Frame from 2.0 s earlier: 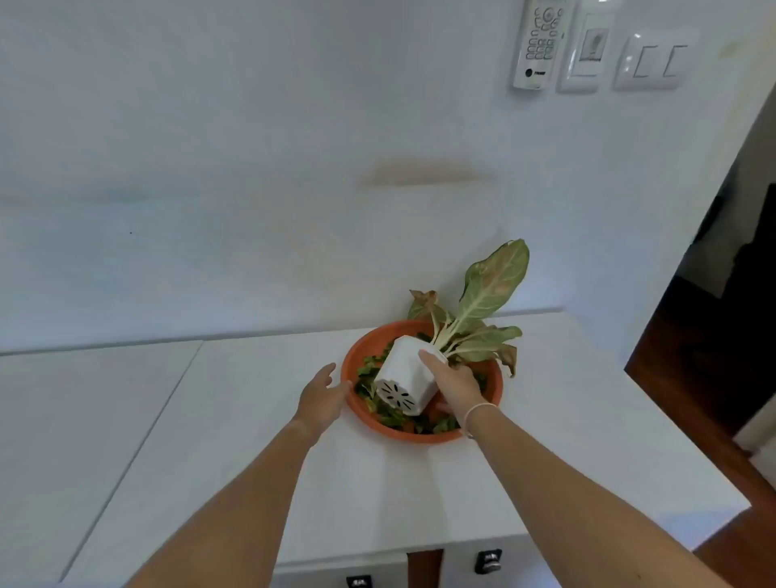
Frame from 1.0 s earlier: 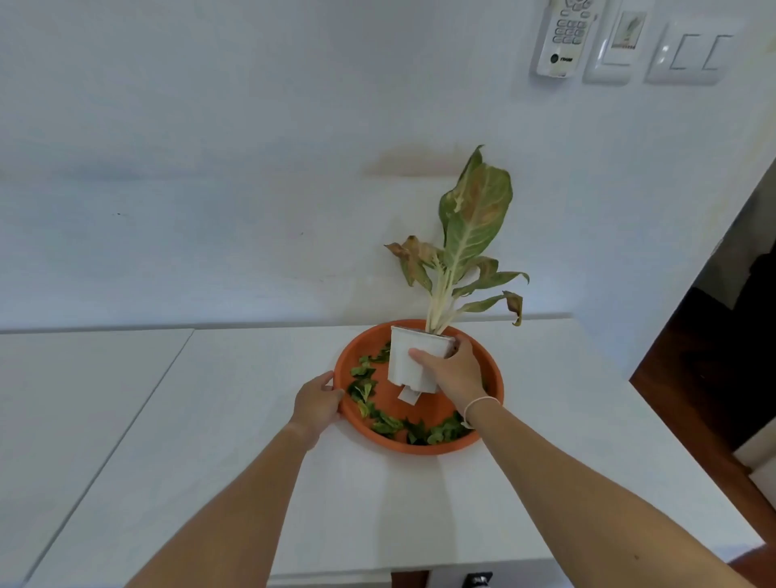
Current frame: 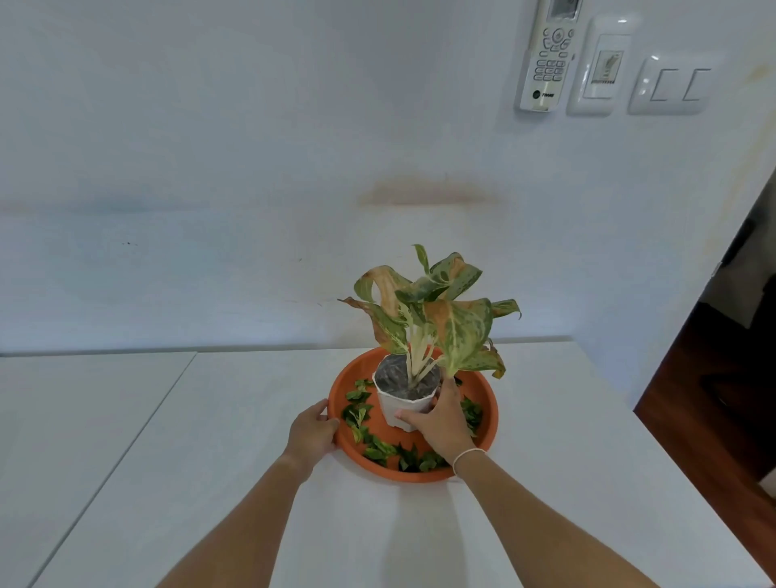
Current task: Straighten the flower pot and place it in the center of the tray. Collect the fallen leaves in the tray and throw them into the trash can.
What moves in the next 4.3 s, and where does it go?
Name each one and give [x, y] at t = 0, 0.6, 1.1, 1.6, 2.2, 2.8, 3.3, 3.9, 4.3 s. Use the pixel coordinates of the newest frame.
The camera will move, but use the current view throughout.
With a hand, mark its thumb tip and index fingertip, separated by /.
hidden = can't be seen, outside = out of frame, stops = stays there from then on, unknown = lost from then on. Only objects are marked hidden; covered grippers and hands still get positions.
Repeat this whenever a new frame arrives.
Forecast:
bunch of small green leaves: [367, 438] [367, 438] [367, 438] [367, 438] [367, 438] [367, 438] [382, 444] [394, 452] [398, 451]
left hand: [333, 423]/[338, 404] [333, 423]/[338, 405] [334, 421]/[339, 404] [334, 423]/[338, 404] [334, 424]/[340, 406] [359, 413]/[348, 384] [400, 458]/[371, 402] [381, 444]/[385, 457] [408, 451]/[394, 463]
right hand: [394, 414]/[426, 367] [404, 410]/[422, 366] [392, 392]/[431, 357] [400, 392]/[424, 359] [402, 393]/[426, 358] [422, 415]/[447, 366] [429, 461]/[444, 394] [449, 433]/[448, 445] [417, 458]/[436, 456]

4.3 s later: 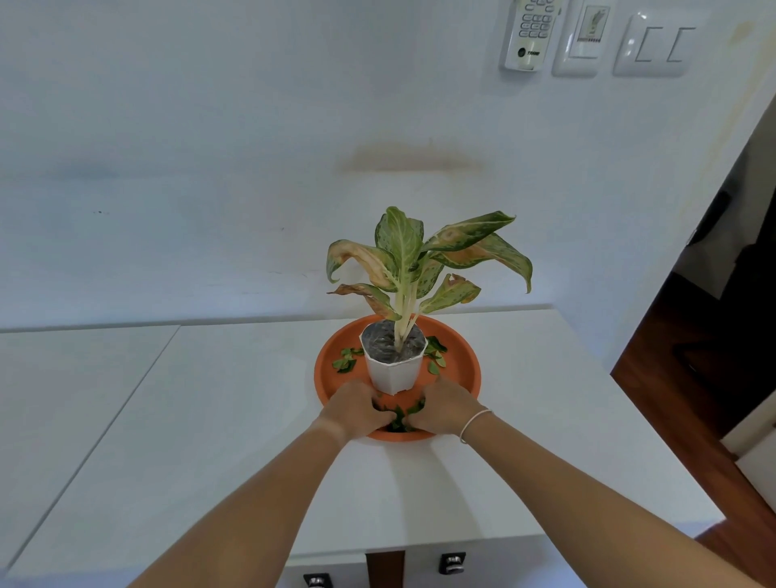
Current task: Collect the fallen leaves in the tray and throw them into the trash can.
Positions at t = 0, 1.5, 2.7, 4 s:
bunch of small green leaves: [384, 415] [370, 392] [373, 412] [363, 396]
bunch of small green leaves: [412, 413] [445, 389] [425, 411] [398, 401]
left hand: [393, 413]/[380, 425] [375, 386]/[385, 379] [381, 407]/[370, 421] [365, 394]/[355, 402]
right hand: [403, 419]/[421, 417] [444, 385]/[438, 376] [409, 386]/[419, 379] [396, 400]/[403, 410]

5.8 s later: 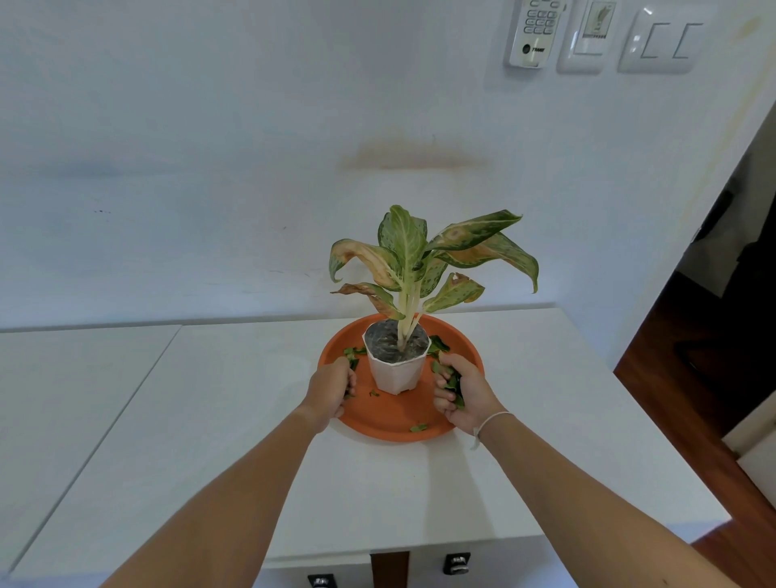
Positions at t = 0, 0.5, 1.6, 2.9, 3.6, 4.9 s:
bunch of small green leaves: [452, 384] [452, 389] [427, 399] [421, 403] [431, 397] [438, 401]
left hand: [347, 376]/[351, 385] [351, 383]/[352, 383] [381, 403]/[378, 395] [360, 381]/[356, 398] [348, 375]/[345, 378] [351, 363]/[341, 383]
right hand: [436, 359]/[448, 377] [442, 386]/[435, 376] [413, 413]/[419, 413] [411, 408]/[420, 414] [411, 387]/[413, 389] [422, 375]/[425, 388]

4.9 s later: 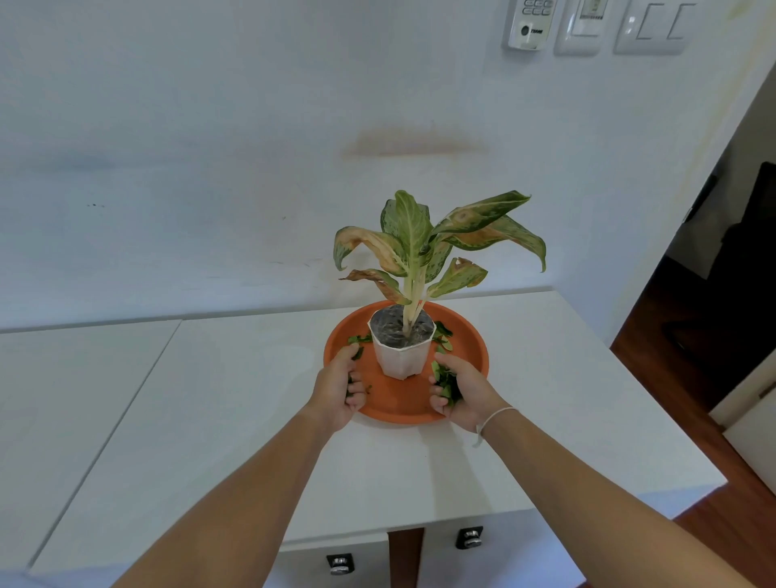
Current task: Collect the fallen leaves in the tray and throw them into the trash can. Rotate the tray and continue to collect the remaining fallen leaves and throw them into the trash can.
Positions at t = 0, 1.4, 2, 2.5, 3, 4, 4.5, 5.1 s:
bunch of small green leaves: [352, 379] hidden hidden [421, 400] [561, 445] outside outside outside
bunch of small green leaves: [446, 383] [452, 389] [463, 400] [499, 436] [695, 513] outside outside outside
left hand: [358, 350]/[350, 369] [366, 373]/[368, 386] [386, 370]/[378, 376] [427, 397]/[431, 398] [585, 446]/[599, 452] outside outside outside
right hand: [429, 359]/[433, 372] [442, 351]/[441, 377] [470, 363]/[454, 387] [504, 403]/[495, 423] [694, 466]/[698, 496] outside outside outside

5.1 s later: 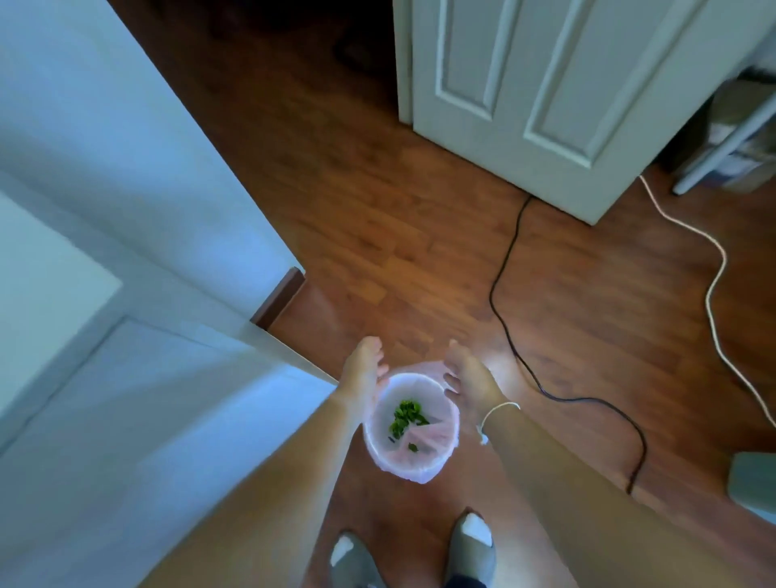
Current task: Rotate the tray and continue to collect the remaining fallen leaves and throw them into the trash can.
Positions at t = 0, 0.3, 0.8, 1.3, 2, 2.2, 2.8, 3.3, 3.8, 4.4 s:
left hand: [378, 341]/[379, 343] [294, 130]/[302, 155] unknown
right hand: [448, 343]/[449, 344] [436, 151]/[437, 174] unknown

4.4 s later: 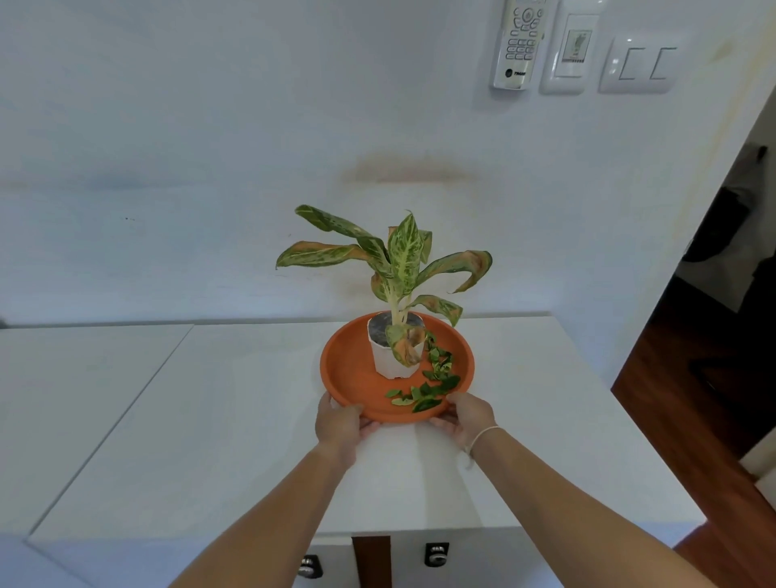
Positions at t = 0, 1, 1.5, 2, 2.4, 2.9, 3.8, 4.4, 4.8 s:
round orange tray: [398, 366] [397, 369] [394, 378] stops
small cluster of green leaves: [418, 396] [418, 396] [418, 396] [418, 396] [391, 396] [394, 388] [386, 398] [385, 398] [386, 389]
small cluster of green leaves: [439, 361] [439, 361] [439, 361] [439, 361] [432, 382] [427, 376] [402, 395] [413, 396] [435, 372]
left hand: [360, 410]/[340, 388] [363, 410]/[357, 390] [336, 421]/[342, 399] [361, 407]/[352, 375] [386, 420]/[366, 374] [387, 418]/[373, 389] [381, 420]/[384, 419] [362, 411]/[380, 412] [367, 400]/[377, 396]
right hand: [444, 403]/[440, 398] [440, 412]/[434, 406] [466, 411]/[462, 407] [428, 397]/[454, 360] [417, 411]/[438, 354] [408, 409]/[435, 376] [395, 422]/[391, 401] [426, 405]/[416, 409] [428, 385]/[421, 379]

